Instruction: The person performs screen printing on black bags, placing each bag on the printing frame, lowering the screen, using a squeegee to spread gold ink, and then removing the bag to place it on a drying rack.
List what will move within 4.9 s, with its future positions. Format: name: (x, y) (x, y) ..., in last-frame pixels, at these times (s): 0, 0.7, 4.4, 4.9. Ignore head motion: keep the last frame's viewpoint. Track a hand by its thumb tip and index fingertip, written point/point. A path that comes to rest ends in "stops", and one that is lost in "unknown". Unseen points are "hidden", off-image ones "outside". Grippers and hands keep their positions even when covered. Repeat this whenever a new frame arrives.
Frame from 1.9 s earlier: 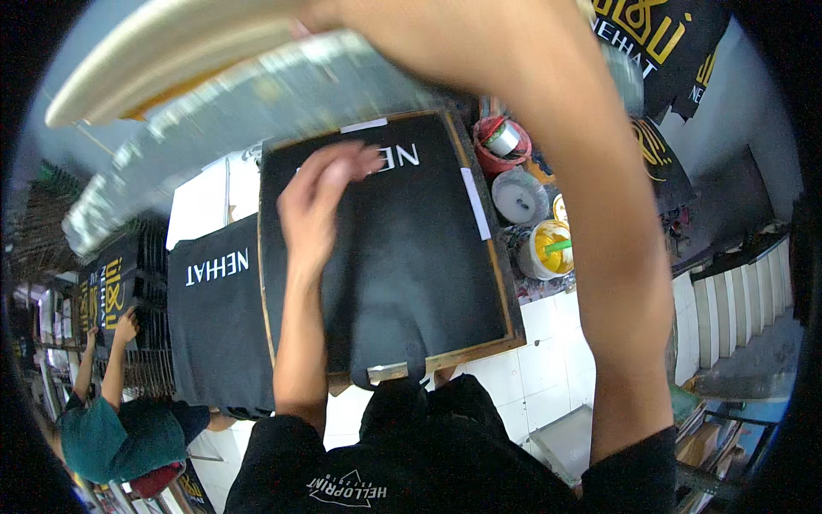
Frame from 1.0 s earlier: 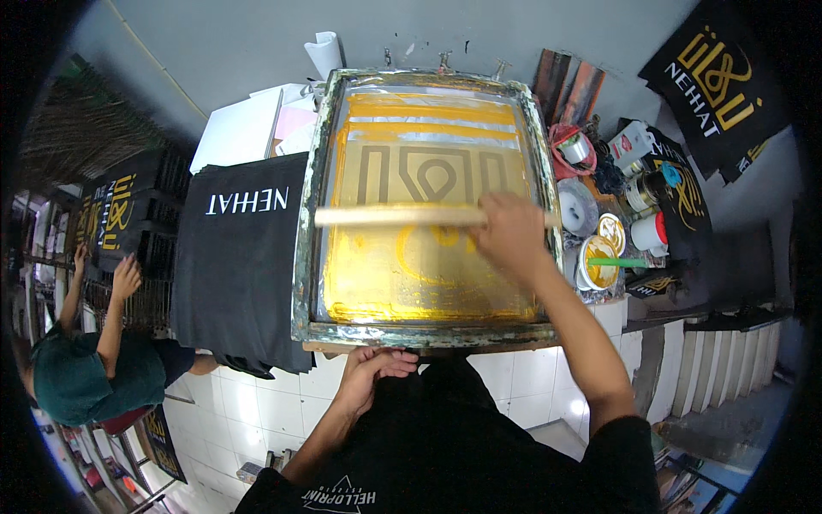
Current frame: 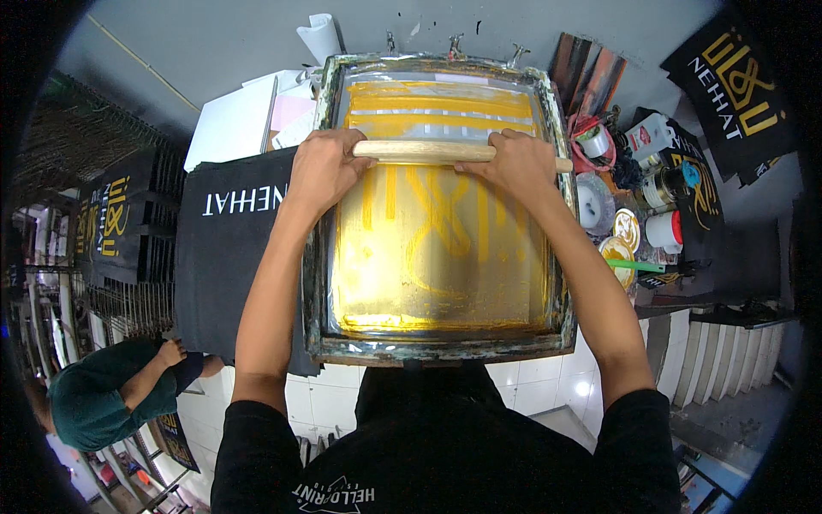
wooden squeegee: (443, 153) (442, 327) hidden hidden
black NEHHAT tote bag: (231, 257) (231, 257) (454, 226) (457, 218)
left hand: (370, 160)/(362, 144) (362, 344)/(356, 319) (538, 157)/(499, 100) (541, 151)/(499, 93)
right hand: (460, 172)/(498, 153) (487, 335)/(501, 318) unknown

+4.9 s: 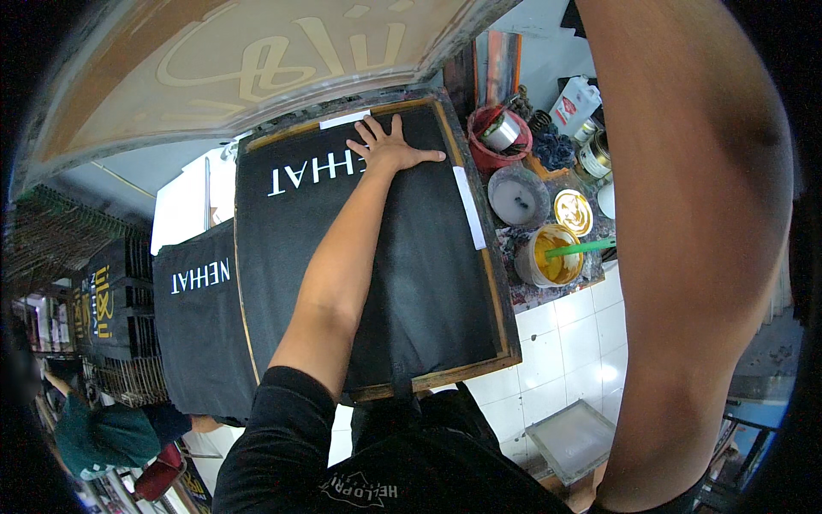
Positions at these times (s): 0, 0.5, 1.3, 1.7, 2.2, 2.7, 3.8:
screen printing frame with gold stencil: hidden (279, 67) (353, 238) (349, 231) (352, 243) stops
wooden squeegee: hidden (91, 44) (362, 354) (340, 257) (326, 140) (330, 187) (369, 362)
left hand: (444, 160)/(393, 117) (380, 134)/(363, 103) (337, 396)/(350, 388) (338, 403)/(351, 393) (312, 378)/(329, 366) (268, 212)/(260, 203) (307, 394)/(241, 358)

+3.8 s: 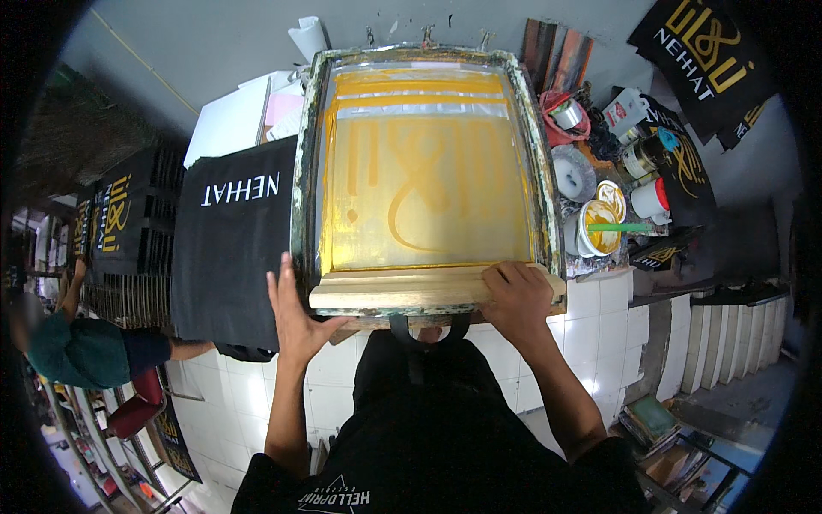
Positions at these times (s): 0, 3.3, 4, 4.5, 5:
screen printing frame with gold stencil: (426, 177) hidden hidden (449, 11) (424, 175)
wooden squeegee: (434, 287) hidden hidden outside (436, 248)
black NEHHAT tote bag: (235, 244) (436, 195) (441, 191) (475, 176) hidden
left hand: (352, 319)/(295, 262) (513, 132)/(470, 83) (514, 125)/(469, 77) (473, 84)/(465, 67) (388, 320)/(400, 316)

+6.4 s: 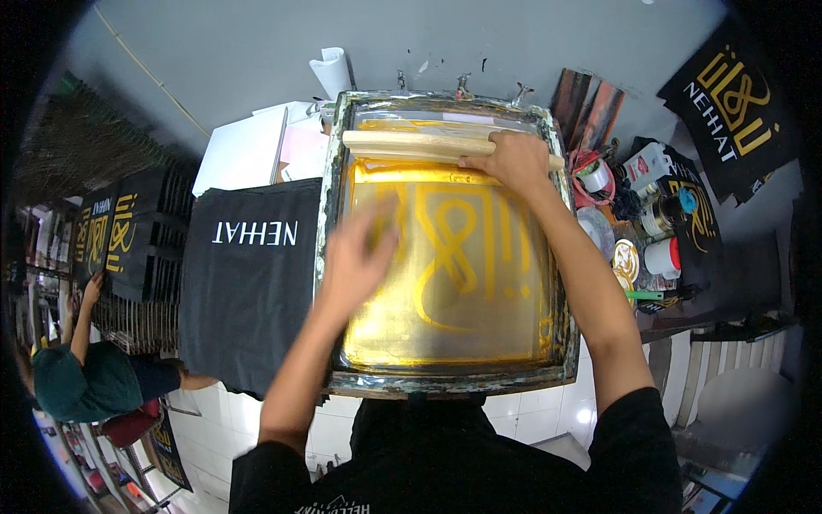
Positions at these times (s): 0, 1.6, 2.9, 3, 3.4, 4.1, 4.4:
screen printing frame with gold stencil: (447, 242) (483, 300) hidden hidden (491, 17) stops
wooden squeegee: (452, 148) (449, 364) hidden hidden hidden hidden hidden
black NEHHAT tote bag: hidden hidden (254, 297) (229, 309) (229, 309) hidden hidden
black NEHHAT tote bag: (249, 285) (249, 285) hidden hidden (247, 307) (433, 315) (433, 315)
left hand: (394, 235)/(392, 209) (348, 401)/(201, 388) (312, 310)/(292, 291) (317, 312)/(301, 293) (284, 305)/(284, 306) (467, 125)/(405, 68) (461, 102)/(401, 47)
right hand: (462, 168)/(496, 149) (553, 365)/(557, 348) unknown

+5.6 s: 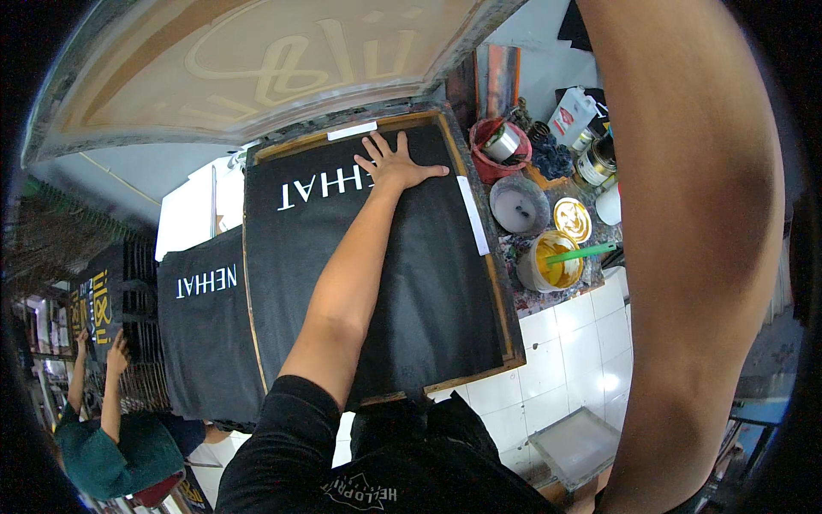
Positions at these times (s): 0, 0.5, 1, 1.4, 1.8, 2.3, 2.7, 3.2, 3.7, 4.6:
screen printing frame with gold stencil: hidden hidden (262, 65) (339, 229) (350, 253) (346, 245) (351, 254) (351, 254) (351, 254) (309, 256)
wooden squeegee: hidden hidden hidden (293, 305) (364, 333) (351, 262) (336, 150) (335, 188) (348, 278) (303, 356)
left hand: (448, 176)/(398, 134) (444, 167)/(396, 128) (407, 124)/(383, 104) (283, 398)/(305, 389) (346, 397)/(357, 393) (344, 408)/(358, 398) (333, 412)/(360, 409) (275, 214)/(267, 199) (286, 302)/(275, 287) (251, 402)/(139, 386)

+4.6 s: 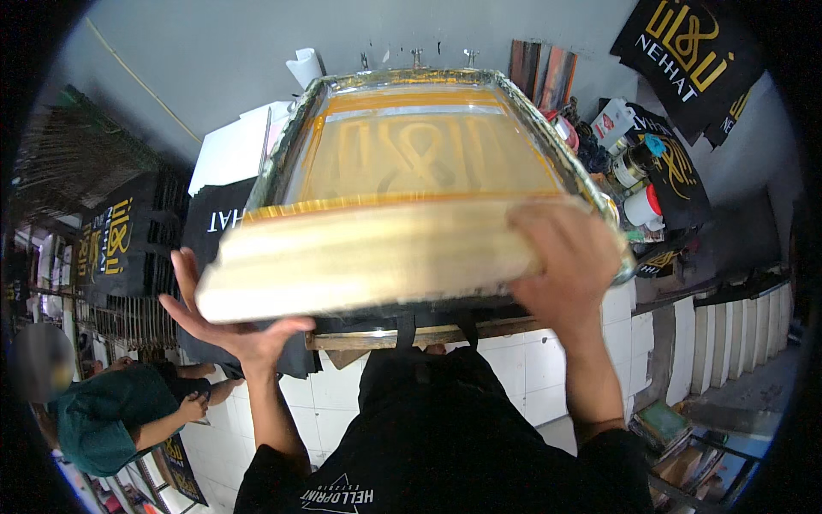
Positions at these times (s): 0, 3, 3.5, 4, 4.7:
screen printing frame with gold stencil: (414, 167) hidden hidden (440, 21) (416, 203)
wooden squeegee: (398, 257) hidden hidden outside (432, 299)
black NEHHAT tote bag: hidden (431, 221) (446, 212) (472, 196) hidden
left hand: (309, 318)/(170, 286) (500, 148)/(455, 104) unknown

